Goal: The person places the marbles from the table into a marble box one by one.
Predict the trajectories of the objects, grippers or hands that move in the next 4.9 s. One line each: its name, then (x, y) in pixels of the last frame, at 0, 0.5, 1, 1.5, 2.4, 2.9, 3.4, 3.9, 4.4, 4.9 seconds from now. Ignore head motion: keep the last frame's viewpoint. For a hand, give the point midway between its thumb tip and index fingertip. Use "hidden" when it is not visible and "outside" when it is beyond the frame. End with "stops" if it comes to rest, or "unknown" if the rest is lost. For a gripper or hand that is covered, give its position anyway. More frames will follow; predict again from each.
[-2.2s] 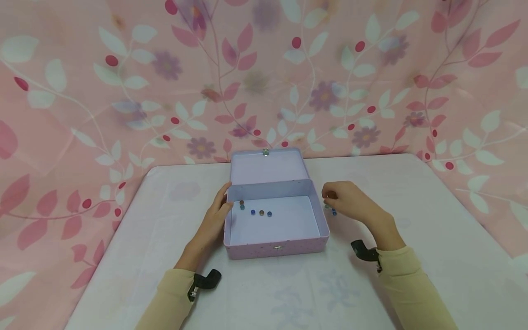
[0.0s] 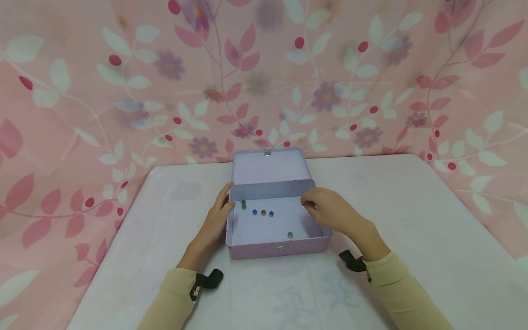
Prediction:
blue glass marble: hidden hidden hidden (339, 203) (342, 198) (328, 194) (304, 205) (296, 218) (295, 222) (293, 221)
right hand: (303, 209) (315, 197) (332, 194) (338, 201) (340, 201) (323, 197) (302, 211) (294, 223) (297, 229) (295, 228)

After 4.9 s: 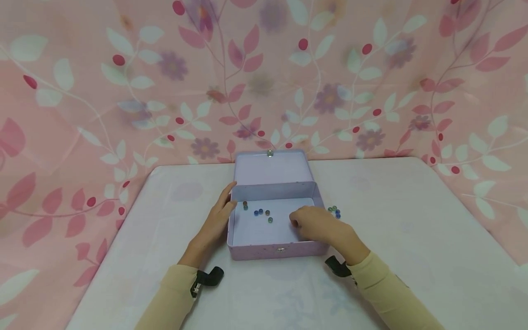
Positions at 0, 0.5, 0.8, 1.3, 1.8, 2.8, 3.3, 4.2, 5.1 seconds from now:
blue glass marble: (295, 224) (267, 210) stops
green glass marble: (334, 208) hidden hidden hidden (334, 207) (334, 201) (329, 196) (311, 196) (301, 215)
right hand: (296, 230) (302, 210) (310, 200) (327, 197) (332, 205) (331, 202) (325, 199) (307, 201) (297, 220)

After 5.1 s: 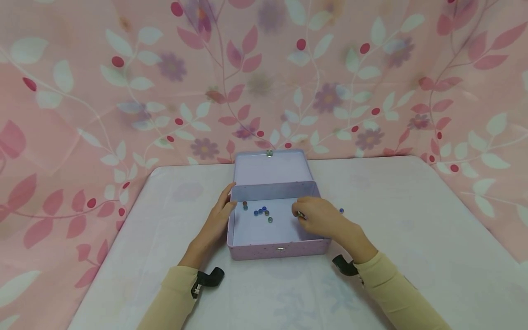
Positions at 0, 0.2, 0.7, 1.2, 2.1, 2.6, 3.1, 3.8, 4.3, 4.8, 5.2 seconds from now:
blue glass marble: (342, 210) (342, 210) (342, 210) (342, 210) (342, 210) (342, 210) (342, 210) (341, 209) (341, 204) (334, 193) (323, 194)
right hand: (296, 220) (298, 222) (300, 224) (303, 223) (307, 204) (327, 197) (350, 204) (341, 210) (342, 208) (332, 195) (320, 196)

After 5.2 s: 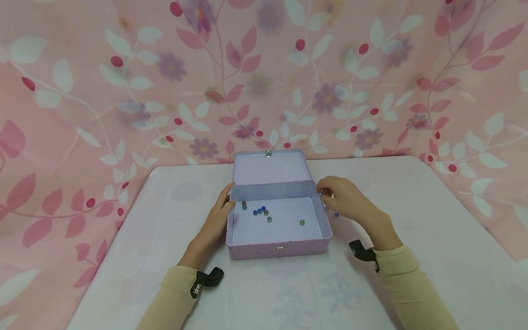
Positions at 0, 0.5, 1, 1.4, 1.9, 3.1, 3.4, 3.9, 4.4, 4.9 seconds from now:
blue glass marble: (322, 193) (308, 199) (299, 212) (299, 217) (300, 220) (272, 216) stops
right hand: (319, 195) (306, 203) (297, 216) (296, 222) (301, 223) (298, 209) (305, 202) (322, 195) (331, 198) (336, 207)

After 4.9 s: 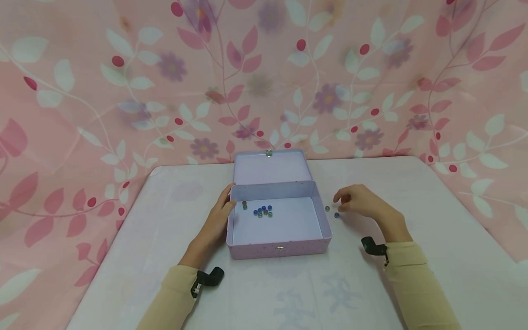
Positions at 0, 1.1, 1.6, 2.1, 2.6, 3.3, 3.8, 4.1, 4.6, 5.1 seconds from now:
blue glass marble: (337, 214) (334, 211) (333, 210) (331, 208) (332, 207) (331, 207) (331, 204) (330, 200) (319, 196) (300, 208)
right hand: (336, 207) (333, 214) (333, 214) (332, 213) (332, 210) (331, 210) (331, 208) (329, 203) (317, 200) (298, 213)

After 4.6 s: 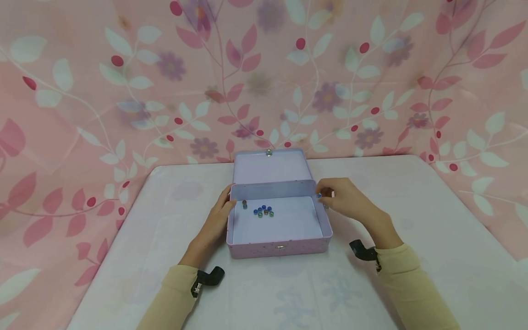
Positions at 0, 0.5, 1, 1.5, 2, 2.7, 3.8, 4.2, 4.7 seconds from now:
blue glass marble: (319, 195) (300, 207) (294, 220) (295, 222) (290, 200) stops
right hand: (317, 199) (298, 212) (291, 225) (295, 227) (292, 221) (315, 197) (325, 211) (325, 212) (320, 209)

